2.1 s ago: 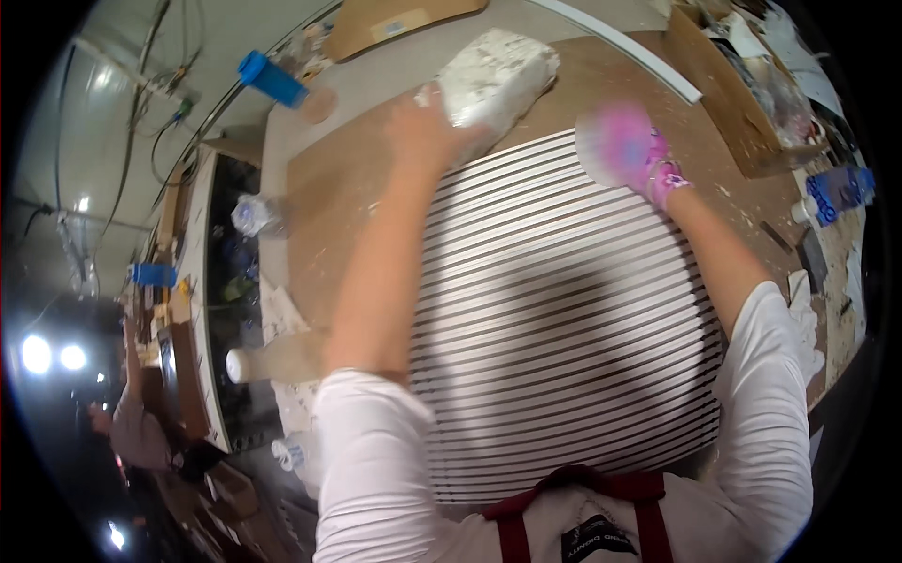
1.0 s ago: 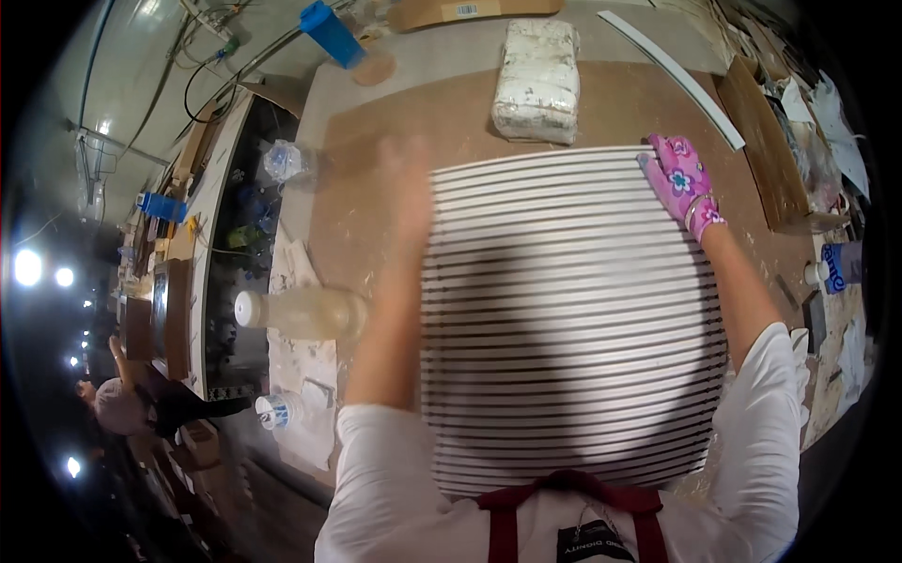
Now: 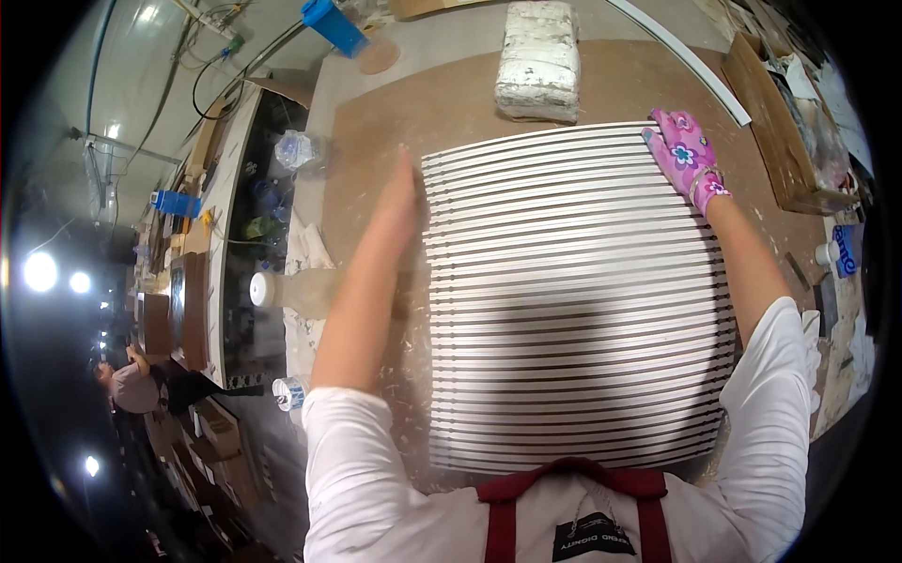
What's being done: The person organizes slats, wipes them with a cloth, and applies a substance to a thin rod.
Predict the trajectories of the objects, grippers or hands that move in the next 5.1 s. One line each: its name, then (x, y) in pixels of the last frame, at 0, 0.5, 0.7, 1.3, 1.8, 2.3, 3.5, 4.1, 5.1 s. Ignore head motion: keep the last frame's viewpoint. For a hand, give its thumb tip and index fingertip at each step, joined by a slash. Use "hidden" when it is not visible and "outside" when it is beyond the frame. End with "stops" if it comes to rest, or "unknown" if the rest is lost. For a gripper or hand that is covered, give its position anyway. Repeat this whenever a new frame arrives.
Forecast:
row of white slats: (575, 284) (579, 282) (577, 282) (603, 304) stops
pair of white slats: hidden hidden (539, 131) (522, 45) (388, 523) outside hidden (748, 477) (748, 459)
crumpled white cloth: (812, 342) (812, 342) (812, 342) (812, 342) (812, 342) (787, 358) (805, 349) stops
left hand: (402, 150)/(424, 165) (407, 138)/(421, 154) (414, 143)/(432, 156) (366, 46)/(322, 36) unknown
right hand: (652, 134)/(662, 116) (657, 136)/(667, 117) (656, 133)/(666, 115) (696, 111)/(693, 86) (634, 451)/(663, 399) (777, 405)/(797, 380) (850, 343)/(850, 325) (840, 169)/(836, 160) (832, 378)/(827, 366)

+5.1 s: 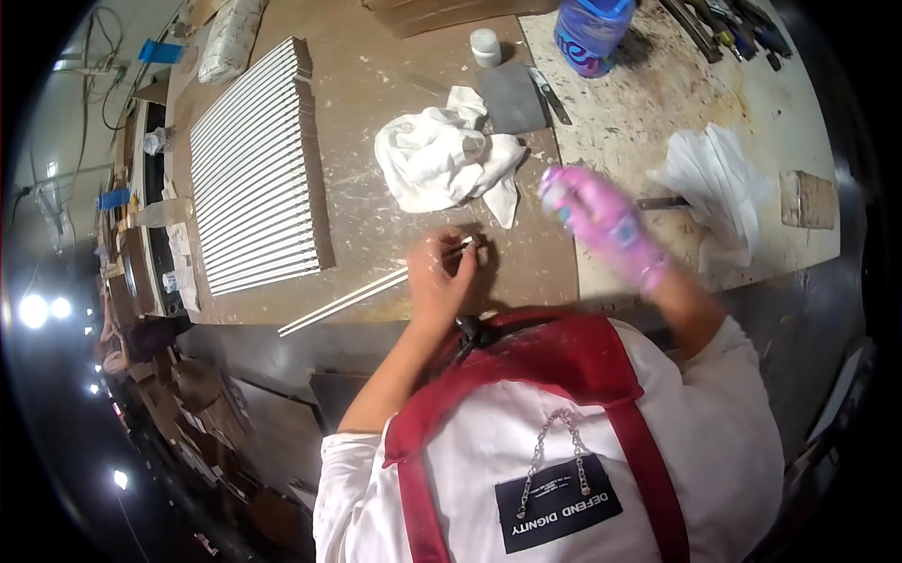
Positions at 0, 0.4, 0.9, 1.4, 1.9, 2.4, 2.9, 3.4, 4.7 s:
small glue bottle: (554, 194) (532, 235) (505, 242) (500, 239) (493, 236) (488, 236) (497, 235) (495, 236) (503, 234)
right hand: (558, 198)/(553, 183) (540, 255)/(528, 218) (525, 247)/(496, 225) (515, 244)/(493, 228) (517, 230)/(486, 225) (512, 227)/(492, 225) (520, 233)/(480, 221) (517, 238)/(515, 232) (516, 234)/(499, 226)

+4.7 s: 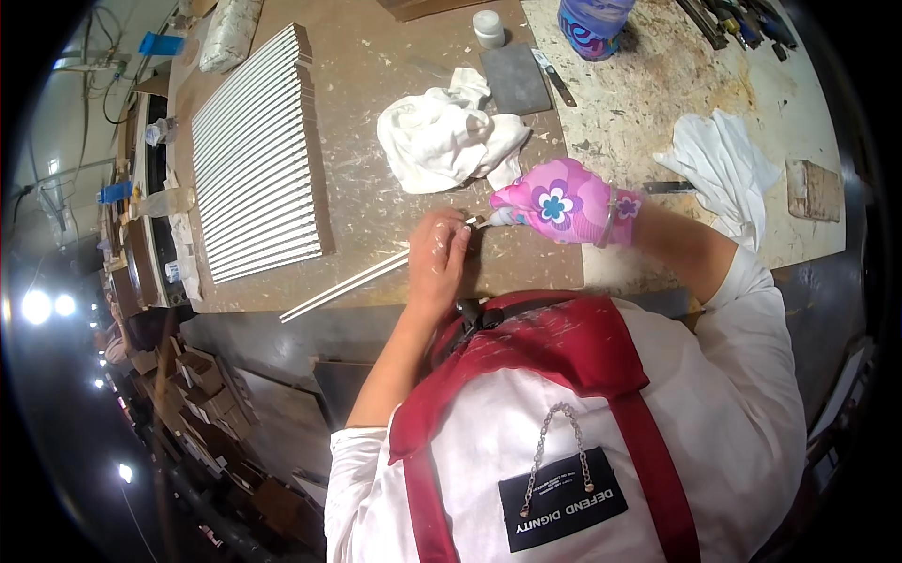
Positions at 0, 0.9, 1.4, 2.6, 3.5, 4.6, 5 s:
pair of white slats: (379, 269) (380, 270) (381, 269) (379, 271) (372, 268) (280, 279) (289, 294)
small glue bottle: (506, 215) (543, 196) (618, 132) hidden hidden hidden hidden
left hand: (462, 230)/(458, 231) (458, 245)/(469, 229) (455, 252)/(471, 232) (455, 254)/(443, 230) (471, 233)/(454, 216) (211, 272)/(211, 265) (237, 300)/(238, 294)
right hand: (519, 215)/(502, 207) (559, 199)/(530, 179) (617, 138)/(611, 107) outside (526, 233)/(504, 218) (396, 304)/(384, 253) (380, 288)/(370, 263)

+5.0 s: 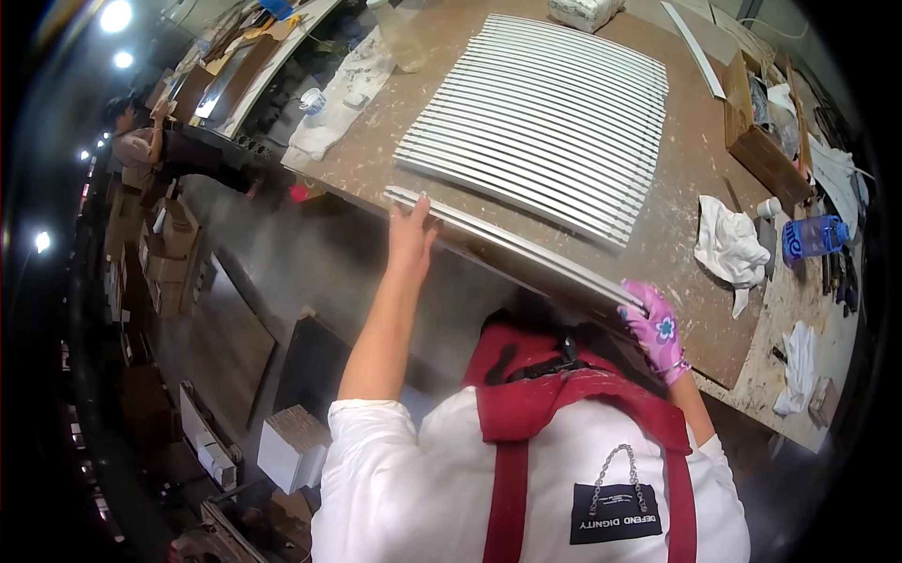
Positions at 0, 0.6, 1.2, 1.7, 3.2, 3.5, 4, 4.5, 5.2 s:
row of white slats: (547, 115) (547, 115) (552, 126) (553, 133) (549, 125) (545, 125) (546, 124) (544, 123) (551, 131)
pair of white slats: (514, 246) (514, 221) (507, 219) (501, 221) hidden hidden hidden hidden hidden
left hand: (422, 196)/(415, 192) (417, 180)/(410, 178) (395, 168)/(403, 178) (401, 168)/(399, 153) (429, 158)/(424, 126) (427, 163)/(422, 136) (419, 163)/(414, 141) (433, 123)/(424, 103) (478, 71)/(467, 67)
right hand: (625, 312)/(628, 285) (623, 283)/(643, 269) (620, 274)/(640, 263) (615, 252)/(648, 245) (635, 180)/(671, 170) (637, 178)/(671, 170) (635, 176)/(671, 172) (635, 178)/(668, 167) (637, 184)/(667, 169)

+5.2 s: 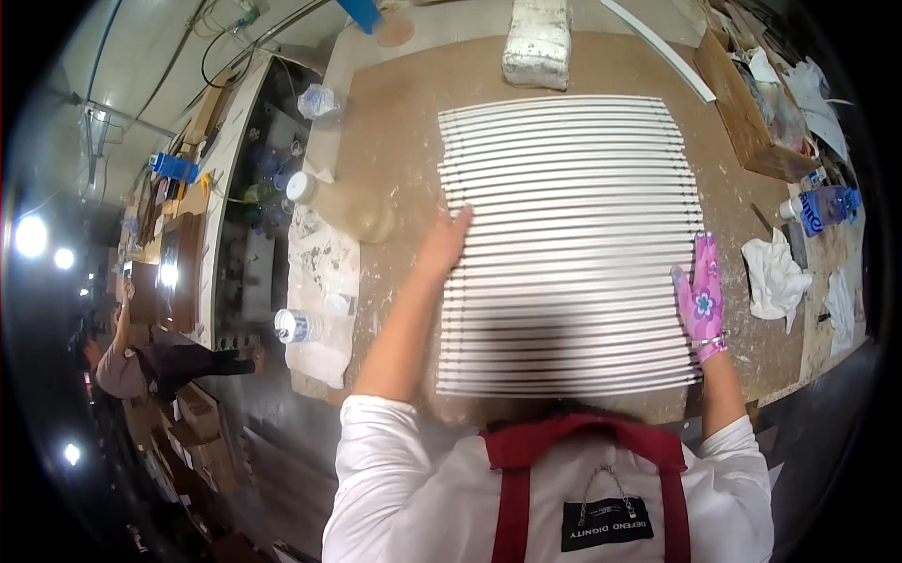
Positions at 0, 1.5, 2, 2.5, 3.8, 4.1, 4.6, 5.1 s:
row of white slats: (569, 239) (575, 240) (574, 233) (574, 230) hidden (576, 225) (579, 223) (578, 231)
left hand: (465, 210)/(440, 199) (466, 126)/(447, 114) (466, 108)/(446, 95) (466, 188)/(458, 173) (555, 71)/(548, 43) (546, 66)/(540, 38) (486, 181)/(477, 137) (492, 168)/(488, 137)
right hand: (681, 270)/(704, 239) (639, 118)/(657, 100) (634, 103)/(653, 88) (680, 170)/(685, 174) unknown

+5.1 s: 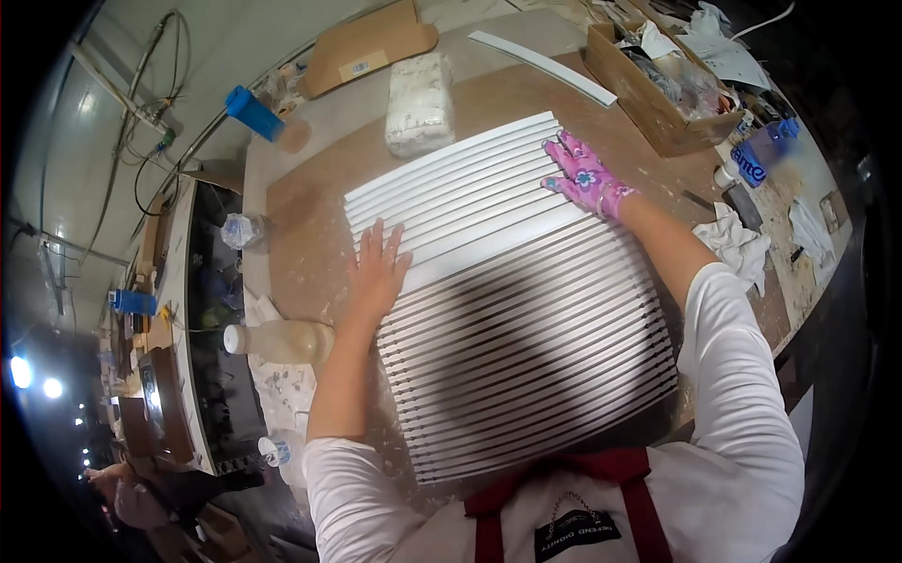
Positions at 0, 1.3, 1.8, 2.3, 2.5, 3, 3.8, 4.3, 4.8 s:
row of white slats: (510, 293) (510, 285) (508, 295) (511, 291) (507, 296) (506, 295) (512, 311) (509, 303) (501, 300)
left hand: (408, 260)/(397, 229) (413, 242)/(395, 206) (421, 273)/(400, 233) (393, 326)/(361, 297) (397, 340)/(371, 321) (394, 311)/(368, 303) (406, 374)/(395, 364) (347, 299)/(349, 289) (373, 282)/(358, 272)
right hand: (547, 183)/(550, 143) (551, 170)/(566, 135) (593, 209)/(595, 164) (626, 226)/(631, 210) (623, 244)/(633, 225) (615, 220)/(621, 211) (634, 290)/(645, 265) (613, 215)/(624, 183) (587, 199)/(598, 176)

